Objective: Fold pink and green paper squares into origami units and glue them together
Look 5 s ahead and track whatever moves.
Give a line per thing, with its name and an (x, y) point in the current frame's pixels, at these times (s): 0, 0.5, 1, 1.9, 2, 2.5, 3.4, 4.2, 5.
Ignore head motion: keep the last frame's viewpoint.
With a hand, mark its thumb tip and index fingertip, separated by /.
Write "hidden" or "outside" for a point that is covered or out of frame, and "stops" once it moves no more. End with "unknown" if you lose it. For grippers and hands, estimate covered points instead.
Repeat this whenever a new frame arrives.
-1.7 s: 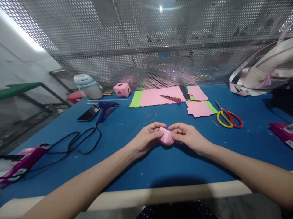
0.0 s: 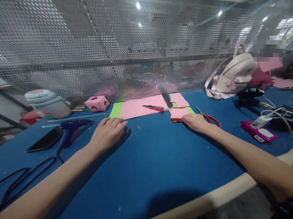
stack of pink paper squares: (179, 113) (178, 116) (183, 110) (187, 106) (189, 104) (193, 100) (191, 111) stops
green paper square: hidden hidden hidden hidden hidden (179, 119) (171, 131) (171, 138) (165, 130)
left hand: (124, 129)/(130, 125) (165, 129)/(168, 128) (170, 121)/(172, 120) (187, 122)/(183, 122) (186, 121)/(182, 123) (170, 123)/(171, 124) (161, 133)/(162, 133) (161, 133)/(160, 136) (156, 129)/(153, 130)
right hand: (184, 120)/(184, 122) (180, 122)/(182, 121) (187, 112)/(186, 115) (193, 108)/(191, 112) (196, 106)/(193, 110) (197, 107)/(194, 107) (176, 127)/(180, 130) (179, 125)/(181, 125) (192, 111)/(193, 105)

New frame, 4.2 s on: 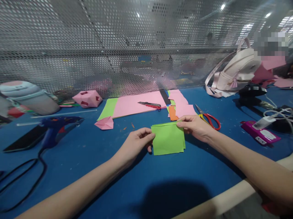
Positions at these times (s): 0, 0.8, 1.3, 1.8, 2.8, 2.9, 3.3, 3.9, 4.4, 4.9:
green paper square: (168, 139) (161, 130) (168, 149) (166, 142) (166, 146) (166, 149) (168, 158) (168, 163) (168, 161) (171, 157)
left hand: (156, 134)/(155, 137) (151, 129)/(148, 130) (154, 149)/(157, 152) (152, 141)/(153, 134) (153, 139)/(156, 140) (152, 141)/(155, 142) (155, 144)/(157, 146) (158, 145)/(159, 149) (156, 144)/(157, 149) (156, 143)/(156, 148)
right hand: (177, 125)/(179, 125) (191, 109)/(192, 103) (170, 138)/(165, 130) (170, 133)/(167, 125) (169, 137)/(171, 139) (168, 138)/(167, 137) (163, 142)/(162, 143) (162, 145)/(160, 148) (163, 143)/(163, 141) (168, 138)/(170, 137)

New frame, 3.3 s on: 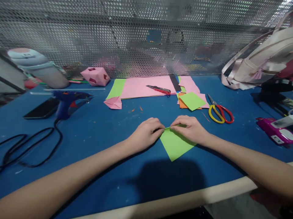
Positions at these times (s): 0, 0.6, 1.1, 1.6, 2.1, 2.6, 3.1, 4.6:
green paper square: (175, 143) (175, 148) (175, 146) (179, 143) (179, 142) (168, 149) (173, 145) (175, 144)
left hand: (163, 128)/(165, 131) (167, 130)/(168, 134) (164, 129)/(165, 133) (166, 127)/(164, 132) (163, 128)/(159, 133) (163, 131)/(157, 138) (157, 131)/(157, 130) (167, 165)/(168, 149)
right hand: (173, 128)/(171, 129) (170, 130)/(168, 133) (173, 129)/(172, 126) (178, 124)/(180, 124) (182, 118)/(187, 123) (166, 156)/(161, 129) (172, 147)/(176, 121) (190, 150)/(179, 118)

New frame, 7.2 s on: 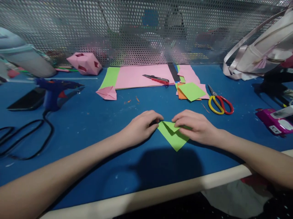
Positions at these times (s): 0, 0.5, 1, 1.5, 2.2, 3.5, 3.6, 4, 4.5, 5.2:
green paper square: (174, 134) (171, 136) (171, 137) (171, 137) (171, 137) (170, 137) (171, 137) (176, 136) (180, 136) (176, 135)
left hand: (158, 124)/(163, 122) (158, 124)/(162, 125) (158, 126)/(160, 127) (157, 126)/(160, 127) (157, 126)/(160, 128) (154, 121)/(160, 123) (159, 130)/(168, 130) (170, 143)/(172, 143) (178, 148)/(177, 139) (177, 147)/(176, 136)
right hand: (180, 128)/(176, 129) (180, 140)/(173, 138) (183, 144)/(176, 143) (184, 147)/(177, 145) (185, 149)/(178, 147) stops

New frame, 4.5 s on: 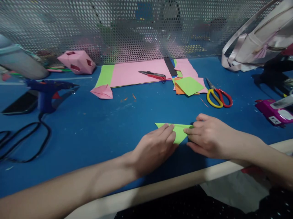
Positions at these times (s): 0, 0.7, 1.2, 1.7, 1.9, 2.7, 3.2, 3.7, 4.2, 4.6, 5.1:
green paper square: (179, 131) (174, 131) (178, 132) (180, 133) (179, 132) (175, 116) (176, 116) (176, 122) (176, 125) (176, 127) (175, 127)
left hand: (176, 143)/(176, 134) (176, 142)/(174, 132) (174, 143)/(167, 128) (177, 148)/(175, 124) (172, 134)/(174, 128) (172, 116)/(168, 119) (161, 112)/(161, 116) (160, 118)/(161, 120) stops

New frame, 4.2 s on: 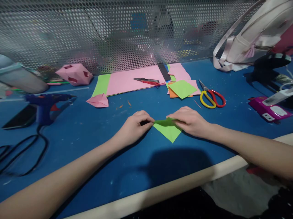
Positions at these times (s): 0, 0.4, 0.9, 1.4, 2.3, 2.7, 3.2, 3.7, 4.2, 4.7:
left hand: (153, 123)/(156, 125) (153, 123)/(155, 124) (152, 123)/(154, 124) (152, 124)/(154, 125) (152, 125)/(154, 125) (152, 125)/(154, 125) (152, 125)/(154, 125) (153, 125)/(154, 125) (148, 121)/(152, 122) (173, 144)/(172, 141)
right hand: (175, 121)/(167, 118) (179, 128)/(168, 129) (179, 129)/(168, 130) (178, 131)/(172, 131) (180, 133)/(177, 133) (181, 133)/(176, 133) (181, 134)/(175, 132) (181, 135)/(175, 132) (182, 135)/(176, 134) (180, 135)/(177, 134)

